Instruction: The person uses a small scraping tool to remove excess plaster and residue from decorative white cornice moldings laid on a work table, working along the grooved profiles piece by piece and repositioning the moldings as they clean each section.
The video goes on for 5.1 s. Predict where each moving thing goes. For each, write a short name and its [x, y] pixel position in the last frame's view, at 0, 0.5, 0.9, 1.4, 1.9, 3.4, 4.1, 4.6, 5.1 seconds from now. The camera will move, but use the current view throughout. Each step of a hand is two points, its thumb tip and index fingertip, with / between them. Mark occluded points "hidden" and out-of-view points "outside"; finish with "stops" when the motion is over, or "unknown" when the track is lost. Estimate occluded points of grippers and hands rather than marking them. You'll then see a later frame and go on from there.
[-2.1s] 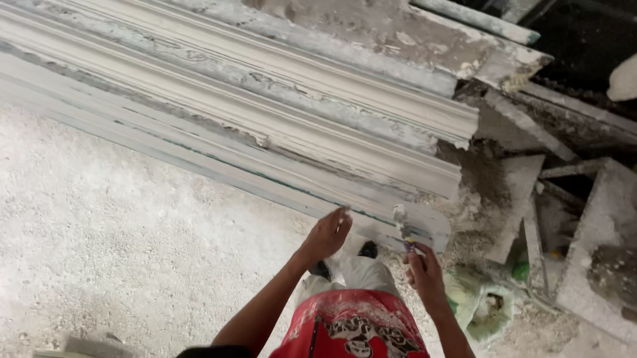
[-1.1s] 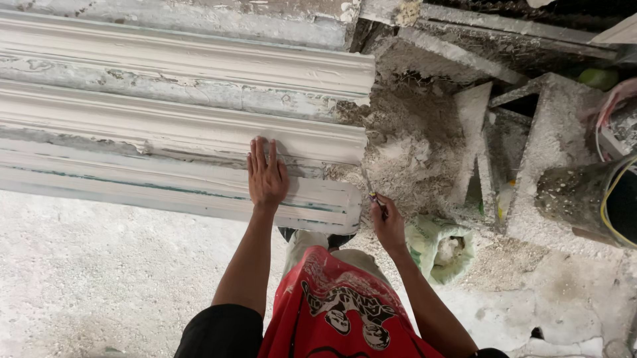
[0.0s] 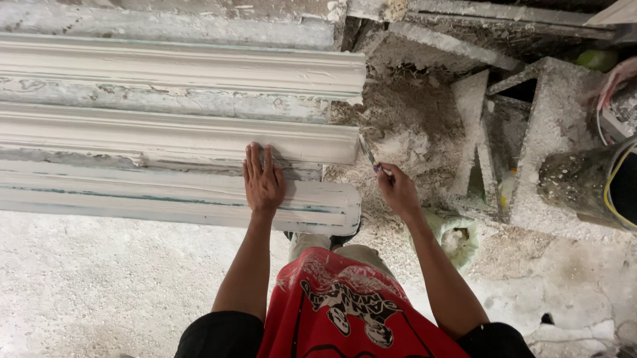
small metal scraper with purple handle: [374, 163] [382, 156] [382, 153] [375, 120] [378, 107] [392, 134] [387, 172] [377, 230] [352, 264]
left hand: [275, 163]/[267, 142] [275, 165]/[268, 144] [276, 168]/[269, 146] [275, 169]/[266, 149] [275, 175]/[265, 153] [279, 175]/[270, 153] [279, 171]/[269, 148] [326, 202]/[330, 180] [343, 256]/[353, 242]
right hand: [380, 171]/[380, 163] [389, 168]/[389, 161] [389, 165]/[389, 158] [377, 126]/[378, 119] [384, 116]/[385, 110] [400, 141]/[395, 139] [394, 184]/[391, 180] [387, 242]/[377, 247] [354, 276]/[343, 280]

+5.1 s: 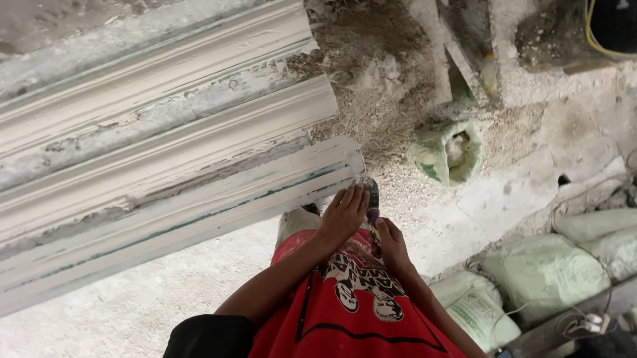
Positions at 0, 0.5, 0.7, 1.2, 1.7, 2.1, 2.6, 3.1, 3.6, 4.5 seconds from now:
small metal scraper with purple handle: [372, 210] [371, 213] [367, 209] [364, 194] [369, 189] [371, 185] [359, 156] [366, 176] [363, 163] [379, 181]
left hand: [360, 207]/[365, 190] [359, 213]/[364, 193] [356, 206]/[361, 187] [357, 197]/[357, 176] [357, 184]/[358, 163] [359, 174]/[359, 153] [353, 157]/[355, 133] [355, 175]/[358, 153] [359, 166]/[361, 144] [314, 172]/[309, 150]
right hand: [379, 220]/[370, 227] [377, 223]/[370, 230] [372, 220]/[364, 227] [368, 202]/[358, 211] [374, 192]/[366, 203] [376, 185]/[366, 193] [367, 161]/[362, 171] [367, 182]/[359, 192] [370, 174]/[360, 183] [389, 201]/[389, 189]

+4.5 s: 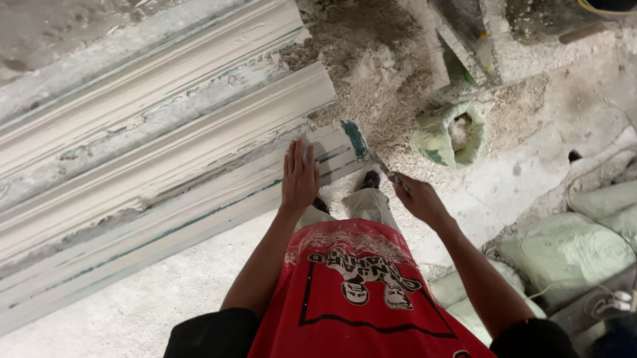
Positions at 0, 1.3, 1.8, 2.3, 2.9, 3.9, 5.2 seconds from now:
small metal scraper with purple handle: [383, 167] [360, 164] [323, 178] [307, 186] [347, 164] [355, 164] [335, 151]
left hand: [318, 164]/[311, 142] [373, 169]/[362, 156] [313, 204]/[324, 178] [304, 205]/[318, 185] [330, 182]/[344, 168] [364, 179]/[352, 158] [329, 168]/[341, 151]
right hand: [396, 186]/[394, 174] [380, 191]/[369, 175] [357, 148]/[346, 146] [362, 136]/[345, 146] [367, 137]/[351, 149] [364, 145]/[358, 142] [369, 138]/[359, 138]

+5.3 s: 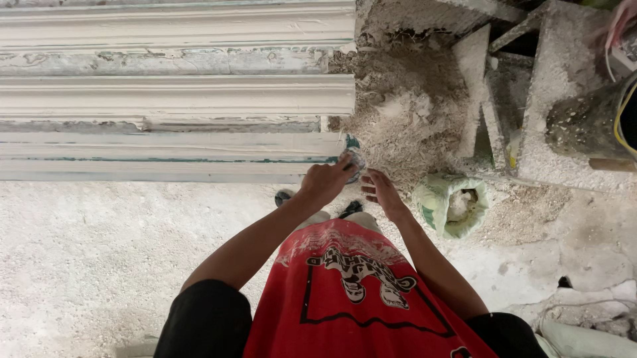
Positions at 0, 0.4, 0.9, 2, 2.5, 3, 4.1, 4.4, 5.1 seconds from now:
small metal scraper with purple handle: [346, 164] [309, 145] [316, 147] [332, 142] [321, 140] [319, 138] [277, 182] [273, 188] [143, 236]
left hand: [331, 173]/[350, 163] [295, 158]/[313, 151] [298, 152]/[319, 152] [318, 149]/[338, 150] [311, 144]/[332, 150] [311, 143]/[336, 146] [283, 173]/[284, 170] [272, 189]/[275, 179] [137, 237]/[151, 229]
right hand: [372, 168]/[365, 165] [369, 166]/[364, 163] [363, 161]/[359, 158] [361, 165]/[358, 174] [360, 164]/[357, 175] [379, 168]/[378, 162] [336, 199]/[339, 188] [314, 193]/[317, 191] [152, 214]/[155, 212]

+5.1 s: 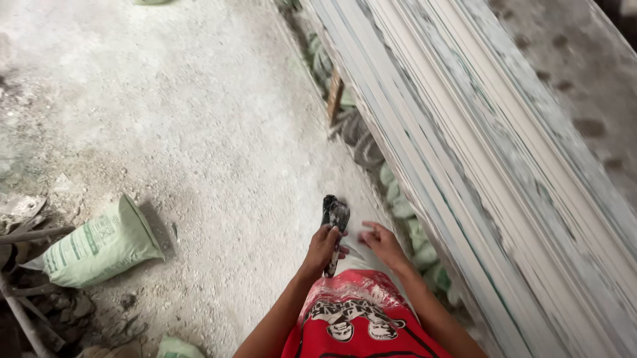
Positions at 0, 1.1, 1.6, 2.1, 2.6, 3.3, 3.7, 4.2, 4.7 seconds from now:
small metal scraper with purple handle: [335, 231] [227, 48] outside outside outside outside outside outside outside
left hand: [336, 229]/[341, 232] [226, 43]/[234, 55] outside outside outside outside outside outside outside
right hand: [362, 232]/[358, 227] [270, 71]/[278, 84] [276, 12]/[278, 17] outside outside outside outside outside outside

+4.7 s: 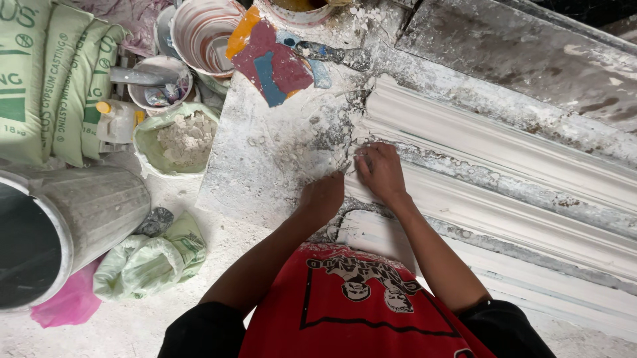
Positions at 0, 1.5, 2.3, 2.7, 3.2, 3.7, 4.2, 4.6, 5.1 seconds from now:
small metal scraper with purple handle: [340, 174] [344, 164] [321, 162] [301, 201] [330, 163] [323, 163] [326, 156] [255, 152] [244, 149]
left hand: [336, 184]/[334, 183] [343, 178]/[337, 179] [315, 174]/[317, 159] [294, 217]/[305, 199] [321, 181]/[330, 166] [323, 176]/[329, 160] [331, 170]/[330, 156] [264, 151]/[261, 147] [244, 152]/[254, 152]
right hand: [359, 159]/[359, 153] [362, 167]/[364, 166] [362, 166]/[364, 168] [364, 166]/[366, 166] [365, 163]/[366, 164] [366, 163]/[367, 162] [367, 159]/[368, 158] [359, 149]/[365, 123] [353, 160]/[350, 142]

